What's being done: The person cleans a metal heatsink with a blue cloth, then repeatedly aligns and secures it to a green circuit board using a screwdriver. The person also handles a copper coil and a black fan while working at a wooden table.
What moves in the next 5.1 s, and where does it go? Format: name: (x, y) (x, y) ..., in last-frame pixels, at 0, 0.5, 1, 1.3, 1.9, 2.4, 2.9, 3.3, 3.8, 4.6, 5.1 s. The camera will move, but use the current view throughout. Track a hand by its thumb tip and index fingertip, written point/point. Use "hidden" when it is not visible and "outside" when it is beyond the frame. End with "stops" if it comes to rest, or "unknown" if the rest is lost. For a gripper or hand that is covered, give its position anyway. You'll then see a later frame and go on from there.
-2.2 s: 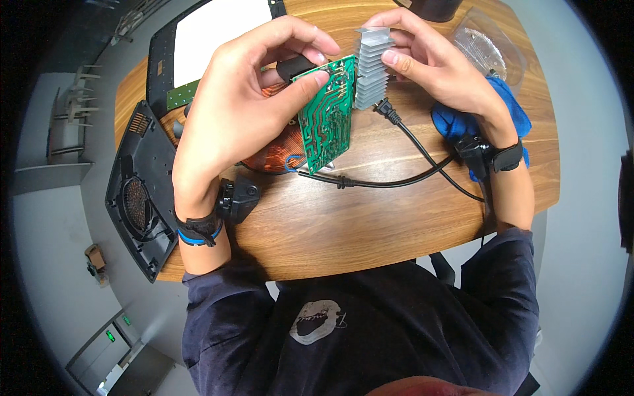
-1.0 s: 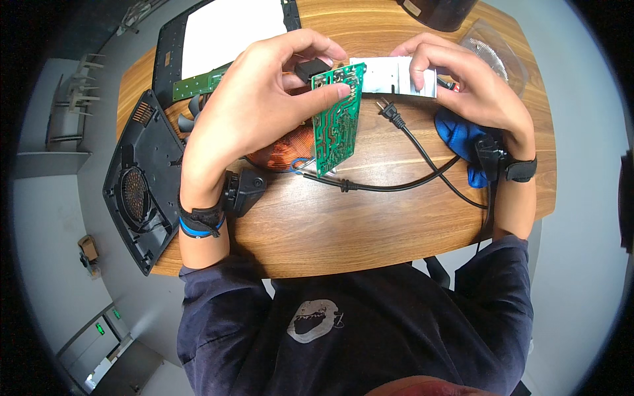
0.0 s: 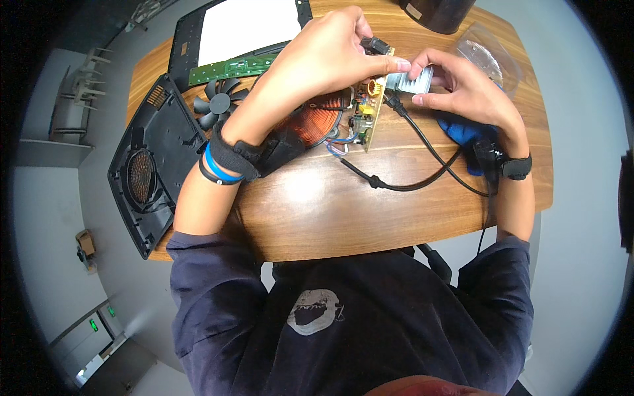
green and beige circuit board: (371, 104) (357, 90) (351, 97) (355, 107) (352, 131) (352, 134) (348, 137) (348, 137) (348, 137) (353, 137) (362, 121)
finned metal heatsink: (409, 80) (403, 101) (396, 100) (405, 93) (390, 71) (388, 78) (376, 86) (376, 89) (374, 92) (379, 87) (391, 79)
round copper coil: (313, 119) (313, 119) (313, 119) (313, 119) (313, 119) (313, 119) (313, 119) (280, 127) (275, 127) (274, 127) (290, 122)
left hand: (405, 61)/(365, 47) (389, 46)/(343, 40) (363, 69)/(347, 46) (352, 94)/(371, 57) (350, 90)/(366, 70) (348, 89)/(358, 82) (297, 126)/(326, 83) (273, 135)/(319, 89) (284, 122)/(314, 83) (286, 114)/(306, 77) (290, 95)/(304, 81)
right hand: (413, 101)/(412, 79) (408, 126)/(413, 102) (407, 128)/(412, 105) (414, 112)/(412, 92) (405, 85)/(404, 68) (393, 88)/(384, 67) (386, 96)/(373, 75) (386, 98)/(372, 78) (369, 108)/(355, 84) (363, 104)/(375, 85) (374, 87)/(396, 70)

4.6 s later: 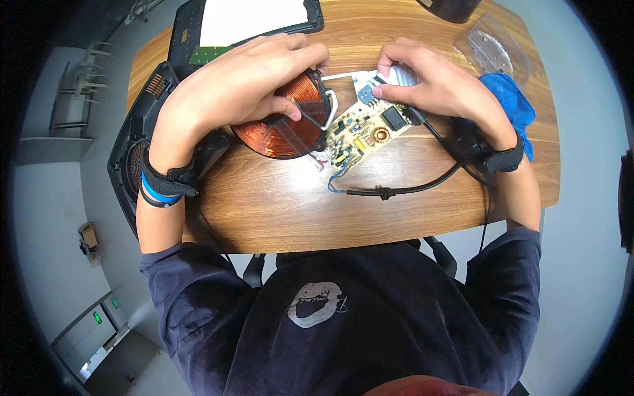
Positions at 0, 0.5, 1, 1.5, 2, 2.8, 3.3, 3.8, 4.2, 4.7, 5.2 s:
green and beige circuit board: (367, 129) (377, 113) (365, 128) (358, 135) (362, 143) (395, 138) (378, 92) (363, 93) (363, 79) (363, 85) (378, 90)
finned metal heatsink: (394, 77) (407, 69) (415, 99) (415, 123) (419, 134) (422, 121) (409, 90) (411, 80) (412, 60) (410, 63) (432, 95)
round copper coil: (284, 117) (302, 111) (321, 107) (331, 91) (332, 66) stops
left hand: (295, 102)/(318, 64) (301, 82)/(317, 68) (307, 83)/(326, 75) (368, 67)/(373, 61) (374, 118)/(380, 94) (373, 154)/(385, 102) (370, 111)/(363, 100) (371, 73)/(377, 77) (371, 49)/(379, 52) (379, 59)/(374, 36) (376, 98)/(385, 69)
right hand: (378, 94)/(390, 74) (390, 77)/(413, 60) (393, 114)/(414, 97) (399, 130)/(404, 108) (399, 137)/(406, 125) (420, 105)/(402, 92) (416, 97)/(407, 67) (415, 77)/(414, 57) (420, 58)/(418, 39) (416, 58)/(416, 45) (437, 101)/(440, 82)

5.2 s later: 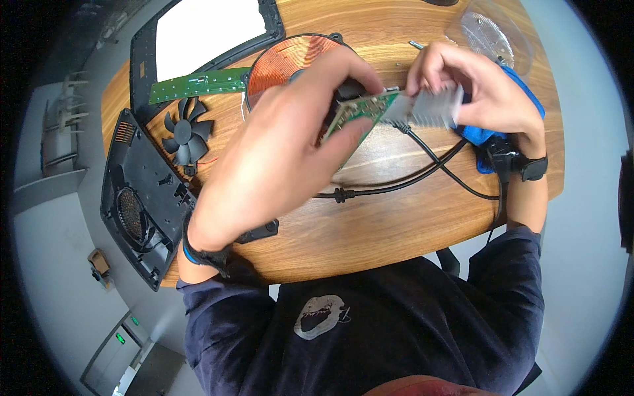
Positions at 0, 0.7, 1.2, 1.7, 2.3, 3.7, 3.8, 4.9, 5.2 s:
green and beige circuit board: (359, 119) (384, 168) (391, 166) (346, 131) (323, 100) (328, 105) (328, 106) (393, 179) (367, 180)
finned metal heatsink: (426, 107) (441, 129) (446, 133) (460, 63) (420, 54) (385, 56) (385, 57) (404, 137) (403, 141)
left hand: (358, 127)/(366, 89) (369, 180)/(390, 149) (370, 191)/(390, 181) (349, 145)/(352, 112) (313, 84)/(297, 37) (320, 75)/(309, 31) (320, 76)/(309, 31) (399, 222)/(393, 183) (396, 230)/(418, 206)
right hand: (432, 113)/(436, 91) (464, 146)/(477, 128) (471, 157)/(484, 130) (473, 80)/(470, 47) (440, 70)/(436, 30) (403, 88)/(400, 48) (403, 88)/(399, 48) (422, 141)/(424, 127) (428, 147)/(423, 132)

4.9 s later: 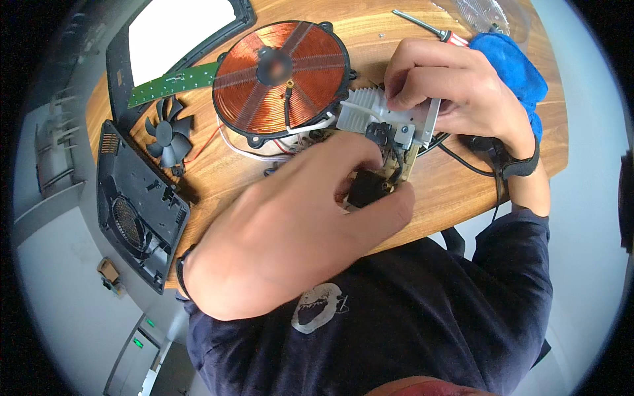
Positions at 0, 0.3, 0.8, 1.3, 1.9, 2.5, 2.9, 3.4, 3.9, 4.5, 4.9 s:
green and beige circuit board: (378, 163) (352, 165) (326, 155) (368, 172) (373, 170) (365, 173) (365, 173) (364, 173) (365, 173) (363, 173) (357, 172)
finned metal heatsink: (388, 115) (389, 119) (397, 128) (402, 129) (404, 127) (403, 127) (404, 127) (403, 128) (400, 127) (410, 100) (413, 94)
left hand: (389, 211)/(380, 167) (387, 217)/(411, 190) (365, 201)/(391, 167) (359, 151)/(359, 131) (356, 157)/(358, 136) (357, 150)/(357, 131) (357, 147)/(361, 129) (353, 145)/(359, 126) (350, 145)/(352, 131) (350, 150)/(354, 134) (340, 147)/(343, 132)
right hand: (410, 118)/(410, 103) (418, 123)/(410, 108) (423, 128)/(403, 115) (419, 133)/(400, 119) (421, 131)/(400, 118) (421, 134)/(400, 118) (423, 132)/(400, 118) (422, 133)/(399, 119) (422, 134)/(430, 118) (431, 107)/(452, 97) (434, 110)/(442, 92)

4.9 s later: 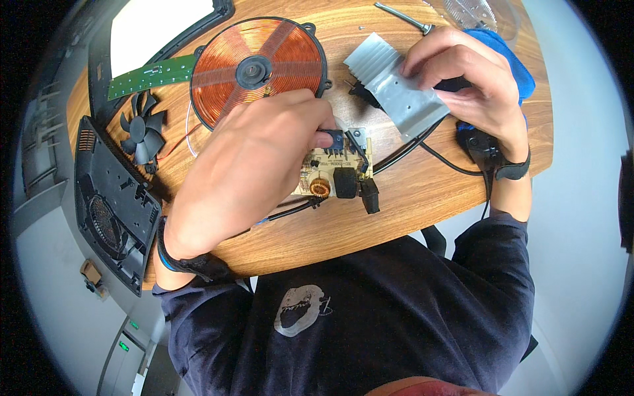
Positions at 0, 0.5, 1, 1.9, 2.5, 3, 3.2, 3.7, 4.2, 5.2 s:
green and beige circuit board: (333, 166) (334, 165) (335, 165) (340, 163) (339, 164) (338, 166) (339, 166) (344, 166) stops
finned metal heatsink: (395, 85) (400, 74) (389, 77) (397, 80) (392, 98) (396, 100) stops
left hand: (316, 139)/(319, 124) (320, 134)/(315, 112) (326, 143)/(320, 119) (324, 169)/(334, 122) (303, 195)/(336, 134) (297, 197)/(333, 143) (294, 196)/(332, 142) (302, 195)/(345, 141) (300, 186)/(343, 140) (300, 181)/(341, 141)
right hand: (417, 102)/(426, 84) (410, 94)/(410, 66) (410, 90)/(387, 35) (405, 99)/(391, 69) (412, 124)/(383, 80) (415, 119)/(384, 78) stops

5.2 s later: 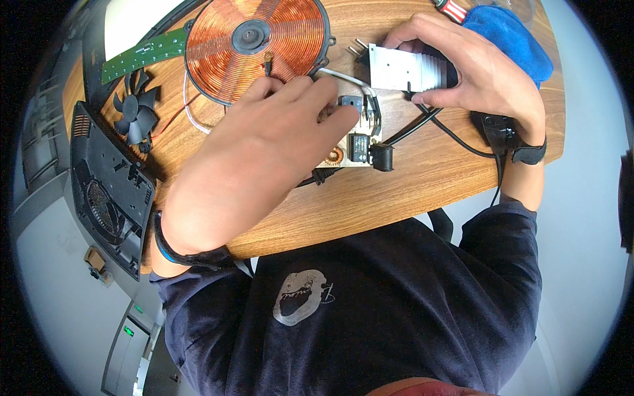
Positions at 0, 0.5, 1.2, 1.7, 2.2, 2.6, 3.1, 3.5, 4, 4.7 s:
green and beige circuit board: (351, 141) (359, 132) (348, 48) (314, 9) (319, 23) (320, 27) (335, 35) (371, 110) (322, 113) (315, 139)
finned metal heatsink: (407, 69) (409, 59) outside (474, 43) (409, 32) (405, 11) (407, 11) (428, 67) (406, 83) (427, 46)
round copper coil: (255, 43) (255, 43) (255, 43) (255, 43) (255, 43) (255, 43) (255, 43) (255, 43) (255, 43) (276, 33)
left hand: (300, 157)/(345, 114) (311, 158)/(345, 125) (286, 85)/outside (260, 47)/outside (291, 37)/outside (290, 41)/outside (310, 66)/outside (334, 167)/(360, 123) (342, 182)/(366, 171) (248, 102)/(283, 42)
right hand: (425, 95)/(392, 48) (427, 81)/(393, 34) outside (474, 63)/(458, 18) (419, 45)/outside (421, 18)/outside (430, 19)/outside (438, 70)/(459, 44) (432, 83)/(455, 76) (445, 52)/(471, 39)

